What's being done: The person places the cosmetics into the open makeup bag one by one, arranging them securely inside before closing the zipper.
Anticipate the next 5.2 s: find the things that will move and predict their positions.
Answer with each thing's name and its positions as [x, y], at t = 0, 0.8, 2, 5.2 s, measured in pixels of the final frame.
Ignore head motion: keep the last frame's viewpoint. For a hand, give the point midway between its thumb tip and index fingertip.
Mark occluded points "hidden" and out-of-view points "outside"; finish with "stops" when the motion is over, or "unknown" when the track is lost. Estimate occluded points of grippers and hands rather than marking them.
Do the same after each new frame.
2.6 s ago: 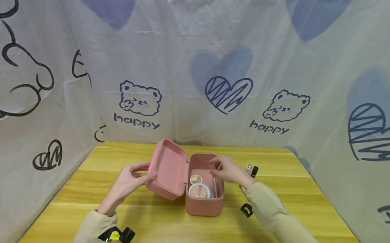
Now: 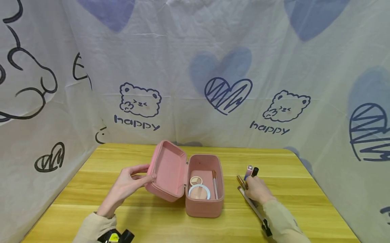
makeup brush with gold ferrule: [244, 185] [243, 182] [216, 167] hidden
right hand: [244, 187] [238, 179] [211, 149] unknown

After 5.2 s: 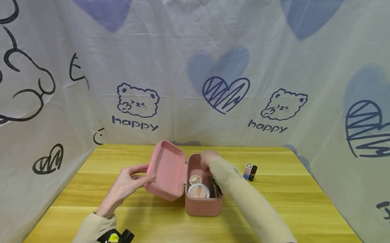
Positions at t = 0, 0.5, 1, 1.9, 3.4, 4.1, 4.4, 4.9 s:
white makeup brush: [254, 202] [254, 202] [254, 202] [254, 202] [252, 201] [240, 186] [235, 178] [224, 170]

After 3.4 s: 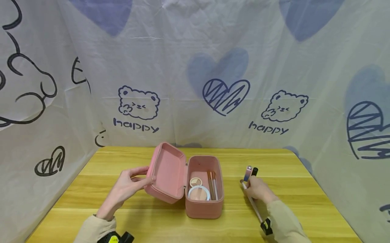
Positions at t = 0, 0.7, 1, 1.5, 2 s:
white makeup brush: [253, 203] [240, 188] [235, 180] [224, 172] [215, 170]
right hand: [243, 187] [233, 172] [228, 165] [217, 158] [210, 156]

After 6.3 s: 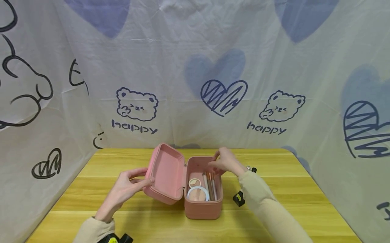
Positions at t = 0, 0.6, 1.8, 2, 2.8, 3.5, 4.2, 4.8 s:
black lipstick: [254, 170] hidden [252, 176] [252, 175] [250, 167] [229, 158] [210, 156] [197, 158]
right hand: [209, 161] [233, 157] [248, 169] [248, 169] [246, 160] [227, 152] [209, 150] [196, 151]

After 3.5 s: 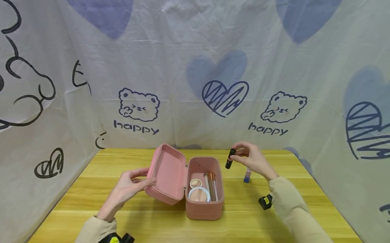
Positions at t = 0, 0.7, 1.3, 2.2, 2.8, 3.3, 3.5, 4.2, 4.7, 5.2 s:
black lipstick: [230, 159] [211, 157] [198, 158] [195, 165] [193, 168] stops
right hand: [228, 152] [210, 150] [197, 152] [194, 158] [194, 161] [193, 161] [193, 162] [193, 161] [197, 158] [226, 161]

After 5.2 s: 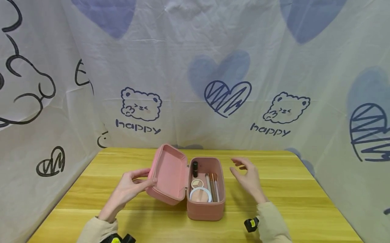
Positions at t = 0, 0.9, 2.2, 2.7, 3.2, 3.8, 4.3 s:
pink and blue lipstick: [250, 175] [249, 176] [246, 175] [242, 168] [236, 161] [220, 153] [208, 155]
right hand: [228, 161] [245, 168] [242, 165] [239, 160] [233, 153] [218, 145] [204, 148]

